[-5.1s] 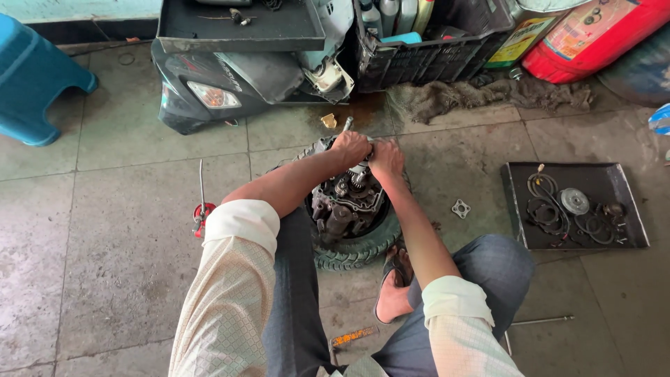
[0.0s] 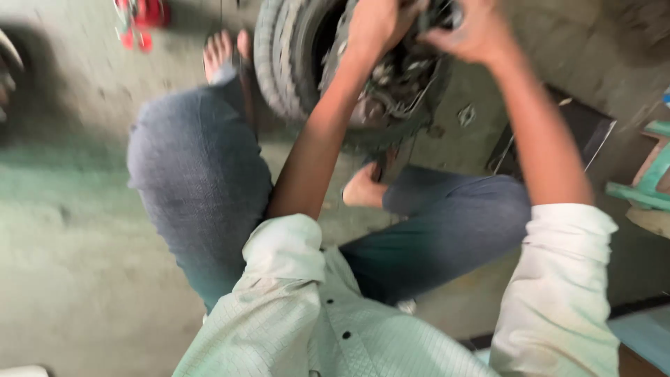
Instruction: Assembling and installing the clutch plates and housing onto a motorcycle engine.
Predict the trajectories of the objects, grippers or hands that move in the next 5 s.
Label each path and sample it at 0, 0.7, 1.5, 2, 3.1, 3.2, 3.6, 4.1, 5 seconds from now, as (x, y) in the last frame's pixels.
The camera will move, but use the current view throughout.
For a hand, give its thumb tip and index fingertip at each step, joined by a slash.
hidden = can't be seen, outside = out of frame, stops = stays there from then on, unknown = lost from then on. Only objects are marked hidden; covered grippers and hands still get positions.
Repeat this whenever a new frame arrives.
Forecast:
right hand: (429, 38)/(437, 0) (408, 46)/(429, 16) (423, 14)/(430, 12) (411, 11)/outside (423, 0)/outside outside outside (394, 32)/(410, 3) (406, 7)/outside

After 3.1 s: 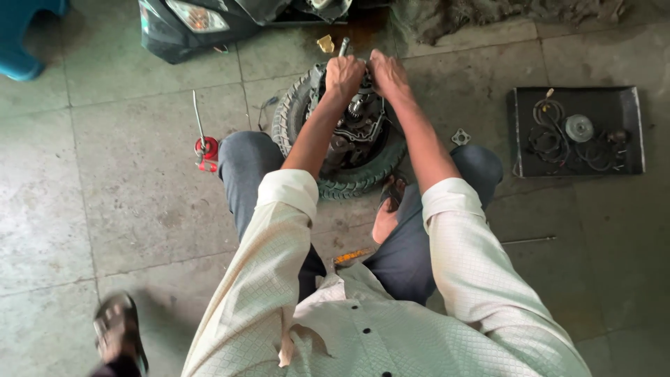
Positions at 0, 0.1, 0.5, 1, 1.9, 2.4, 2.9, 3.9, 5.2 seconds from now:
metal socket wrench: (343, 50) (346, 49) (341, 48) (345, 48) (344, 37) (364, 68) (364, 56) (366, 45) (363, 30)
left hand: (354, 71)/(356, 74) (353, 73)/(355, 75) (351, 73)/(353, 74) (354, 71)/(353, 71) (350, 62)/(348, 53) (363, 63)/(365, 59) (357, 62)/(354, 45) (368, 45)/(368, 32) outside/(357, 15)
right hand: (379, 72)/(376, 61) (379, 71)/(376, 61) (377, 71)/(372, 59) (367, 101)/(371, 78) (361, 84)/(370, 64) (371, 83)/(376, 65) (368, 75)/(378, 59) (364, 63)/(370, 39) (365, 47)/(366, 20)

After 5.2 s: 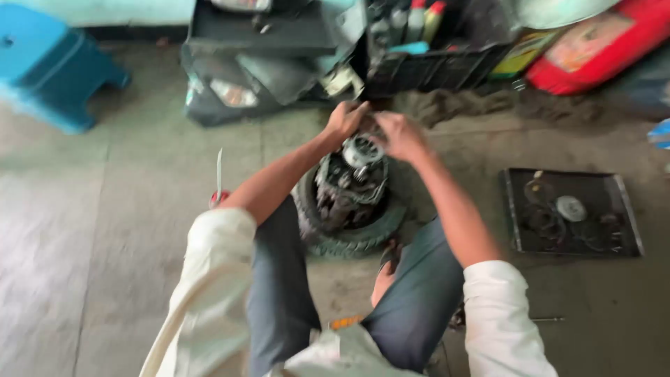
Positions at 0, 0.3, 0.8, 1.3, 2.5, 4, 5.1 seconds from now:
metal socket wrench: (370, 124) (368, 124) (368, 105) (361, 136) (365, 128) (362, 133) (361, 125)
left hand: (367, 102)/(366, 113) (366, 103)/(365, 112) (365, 105)/(363, 110) (358, 121)/(357, 124) (362, 109)/(361, 114) stops
right hand: (370, 136)/(372, 116) (372, 137)/(371, 118) (369, 144)/(368, 126) (359, 148)/(360, 132) (366, 143)/(366, 126) (360, 138)/(365, 125) (363, 135)/(364, 121)

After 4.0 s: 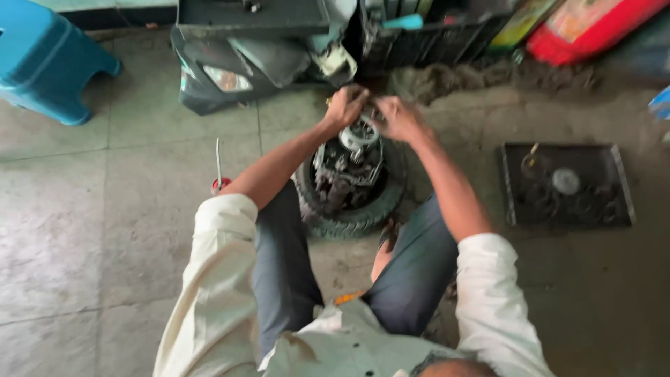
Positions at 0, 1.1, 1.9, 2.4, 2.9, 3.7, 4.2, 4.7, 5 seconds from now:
right hand: (368, 118)/(372, 103) (371, 114)/(371, 98) (371, 114)/(373, 99) (372, 114)/(375, 101) (370, 119)/(375, 108) (375, 128)/(382, 119) (375, 133)/(374, 119) (370, 133)/(374, 122) (370, 132)/(364, 111)

